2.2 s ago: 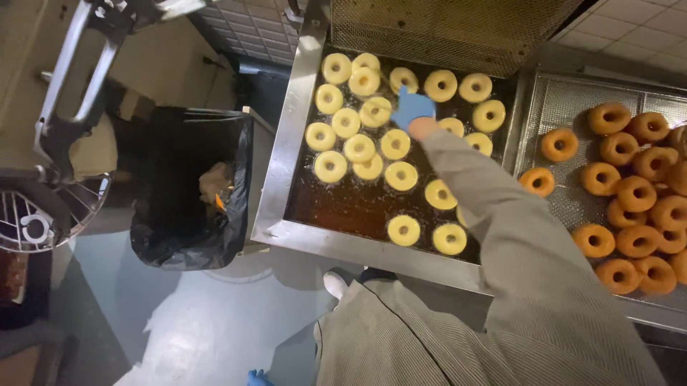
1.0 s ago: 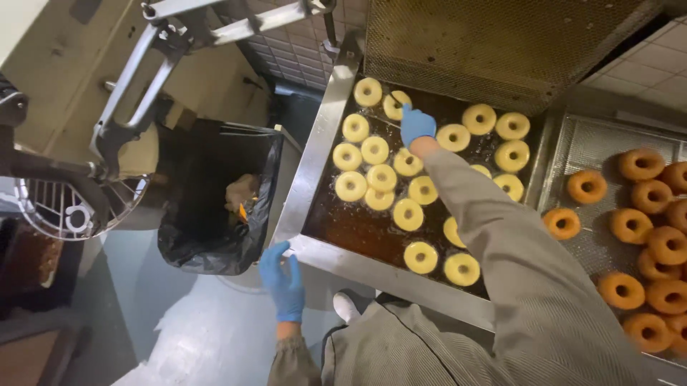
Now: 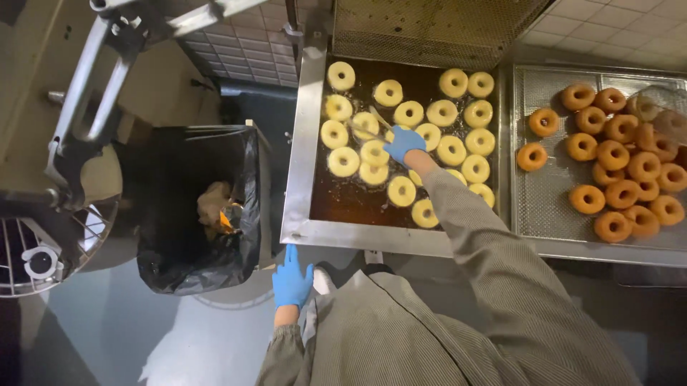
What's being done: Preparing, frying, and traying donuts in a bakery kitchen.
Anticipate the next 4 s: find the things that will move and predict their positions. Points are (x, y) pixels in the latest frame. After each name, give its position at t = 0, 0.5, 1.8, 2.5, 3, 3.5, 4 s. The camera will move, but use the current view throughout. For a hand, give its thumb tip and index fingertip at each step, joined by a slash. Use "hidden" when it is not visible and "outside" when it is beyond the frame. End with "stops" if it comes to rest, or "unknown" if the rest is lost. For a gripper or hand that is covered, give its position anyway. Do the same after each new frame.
metal tongs: (370, 125) (372, 153) (403, 185) (418, 221) (377, 223) (432, 211) (446, 223)
pale dough ring: (375, 152) (375, 152) (398, 178) (431, 196) stops
left hand: (311, 269)/(293, 247) (308, 267)/(291, 248) (298, 259)/(281, 240) (293, 261)/(275, 243) (296, 261)/(279, 242) (297, 263)/(280, 244) (305, 254)/(290, 234)
right hand: (382, 143)/(395, 134) (376, 171)/(387, 150) (410, 211)/(422, 200) (429, 241)/(438, 221) (391, 244)/(398, 219) (438, 235)/(456, 222) (450, 247)/(470, 235)

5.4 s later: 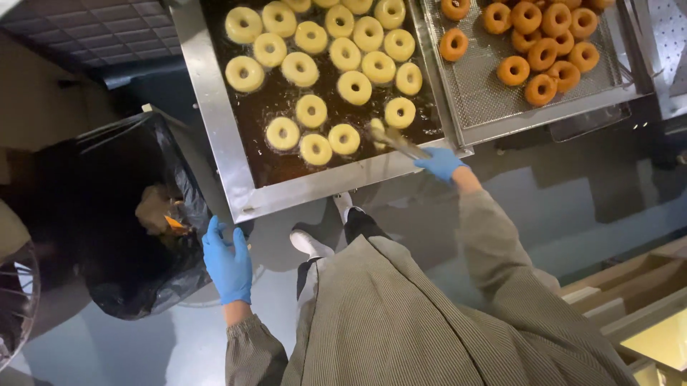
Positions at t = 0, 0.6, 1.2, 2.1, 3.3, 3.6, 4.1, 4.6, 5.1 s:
metal tongs: (397, 142) (336, 144) (280, 167) (367, 121) (490, 91) (477, 116) (403, 136) (450, 138) (482, 130)
perforated metal fryer lid: hidden hidden hidden hidden (280, 71) (287, 79) (308, 51) (297, 75) (286, 80)
pale dough ring: (377, 133) (368, 122) (368, 122) (368, 122) hidden hidden hidden hidden hidden
pale dough ring: (343, 138) (313, 139) (293, 121) (293, 121) hidden hidden hidden hidden hidden
pale dough ring: (316, 149) (316, 149) (285, 161) (236, 159) hidden hidden hidden hidden hidden
left hand: (239, 232)/(216, 219) (233, 243)/(201, 229) (219, 264)/(201, 263) unknown
right hand: (410, 165)/(421, 155) (357, 162)/(359, 142) (302, 161)/(286, 157) (380, 156)/(392, 139) (509, 125)/(515, 103) (493, 140)/(497, 122) (430, 157)/(431, 141) (468, 163)/(469, 142) (495, 161)/(505, 138)

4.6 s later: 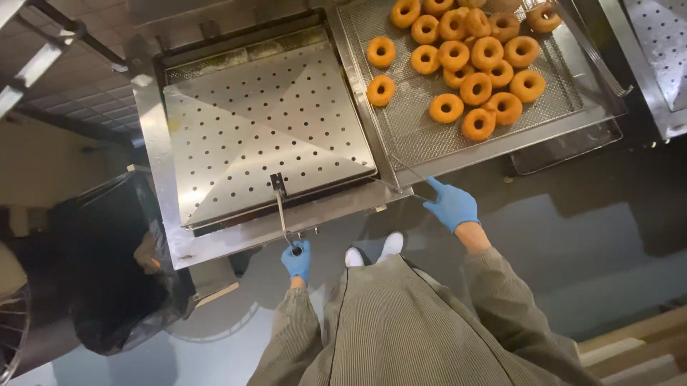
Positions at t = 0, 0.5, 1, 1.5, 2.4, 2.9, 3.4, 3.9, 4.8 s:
metal tongs: (408, 180) (435, 171) (570, 136) (596, 97) hidden hidden hidden hidden hidden
perforated metal fryer lid: (266, 131) (264, 135) (273, 131) (301, 209) stops
white paper sheet: hidden hidden hidden hidden hidden hidden hidden outside (679, 326)
left hand: (305, 242)/(305, 248) (314, 241)/(308, 244) (314, 236)/(308, 244) (342, 282)/(343, 288) (489, 385)/outside outside outside outside (642, 354)/(638, 349)
right hand: (427, 205)/(430, 182) (449, 203)/(463, 178) (567, 173)/(588, 165) (597, 138)/(616, 115) (540, 280)/(533, 287) outside outside outside (676, 273)/(640, 269)

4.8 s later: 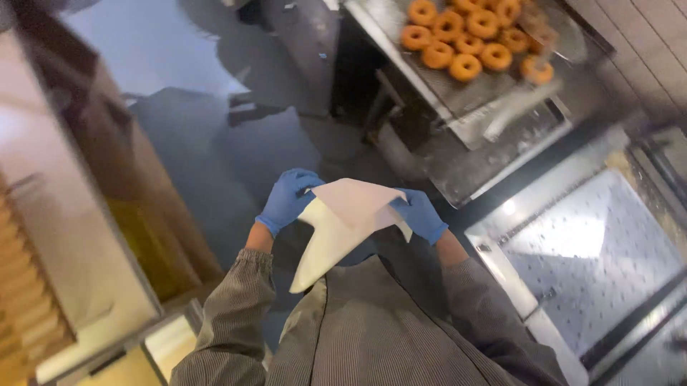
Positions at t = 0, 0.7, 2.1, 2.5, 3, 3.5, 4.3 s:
white paper sheet: (346, 220) (419, 185) (492, 189) (487, 186) (431, 179) (358, 224) (320, 125)
dark metal baking tray: (499, 161) (499, 161) (499, 161) (466, 224) (420, 199) (365, 216) (310, 154)
left hand: (317, 194)/(321, 184) (392, 136)/(379, 143) (435, 166)/(428, 154) (414, 178)/(412, 187) (355, 209)/(355, 214) (253, 282)/(256, 282) (232, 179)/(227, 186)
right hand: (388, 204)/(383, 191) (469, 191)/(469, 198) (577, 128)/(569, 131) (562, 127)/(562, 131) (531, 168)/(538, 173) (462, 220)/(468, 217) (439, 109)/(447, 98)

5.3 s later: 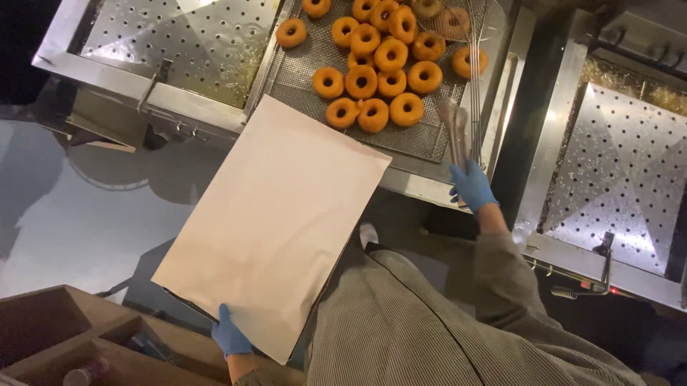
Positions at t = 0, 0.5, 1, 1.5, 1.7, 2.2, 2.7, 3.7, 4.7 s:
metal tongs: (456, 139) (430, 140) (320, 152) (340, 85) (340, 103) (381, 93) (420, 136) (394, 140) (385, 186)
golden fried donut: (407, 109) (413, 105) (277, 118) stops
golden fried donut: (327, 83) (327, 83) (327, 83) (326, 75) (313, 92) (301, 134) stops
golden fried donut: (372, 115) (372, 115) (372, 115) (372, 115) (372, 115) (372, 115) (372, 112) (333, 150) (333, 147)
golden fried donut with a nub: (341, 113) (341, 113) (341, 113) (341, 113) (341, 113) (341, 113) (341, 113) (341, 113) (362, 160)
right hand: (452, 168)/(455, 169) (436, 157)/(432, 165) (333, 161)/(335, 165) (357, 99)/(371, 95) (367, 117)/(372, 106) (393, 116)/(407, 106) (441, 143)/(439, 155) (412, 144)/(409, 154) (424, 189)/(417, 183)

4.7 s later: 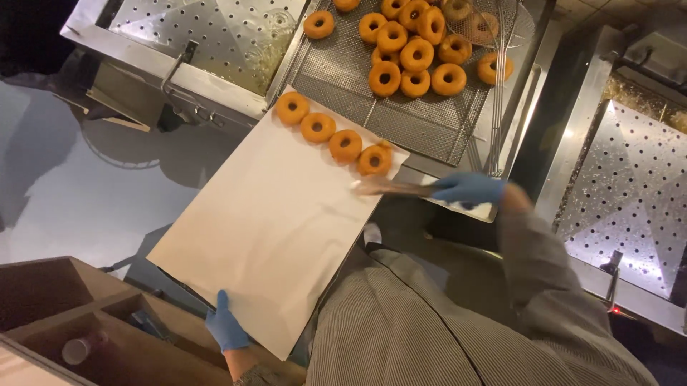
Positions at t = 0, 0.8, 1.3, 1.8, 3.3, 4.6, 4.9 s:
metal tongs: (395, 189) (385, 116) (295, 160) (336, 51) (378, 167) (421, 183) (461, 97)
white paper sheet: (279, 223) (280, 228) (275, 229) (296, 232) (272, 220) (273, 216) (278, 217)
dark metal baking tray: (279, 226) (280, 231) (276, 232) (297, 234) (273, 223) (273, 219) (279, 220)
golden fried donut: (291, 108) (289, 112) (278, 109) (297, 113) (281, 99) (283, 95) (288, 98)
golden fried donut: (318, 128) (314, 130) (305, 129) (321, 132) (308, 116) (312, 111) (317, 114)
golden fried donut: (345, 146) (344, 148) (337, 144) (351, 151) (336, 135) (343, 129) (347, 131)
golden fried donut with a nub: (375, 161) (373, 166) (370, 153) (377, 165) (368, 145) (369, 146) (373, 148)
golden fried donut: (384, 78) (353, 87) (252, 144) (277, 138) (262, 126) (265, 123) (269, 126)
golden fried donut: (319, 25) (319, 25) (319, 25) (322, 26) (289, 143) (292, 140) (297, 142)
golden fried donut: (415, 81) (415, 81) (415, 81) (415, 81) (342, 146) (323, 153) (327, 155)
golden fried donut: (416, 55) (416, 55) (416, 55) (416, 55) (416, 55) (349, 176) (354, 176)
right hand: (436, 194)/(428, 188) (406, 138)/(403, 144) (316, 163)/(315, 168) (345, 57)/(346, 69) (408, 173)/(405, 187) (454, 180)/(447, 190) (475, 113)/(464, 124)

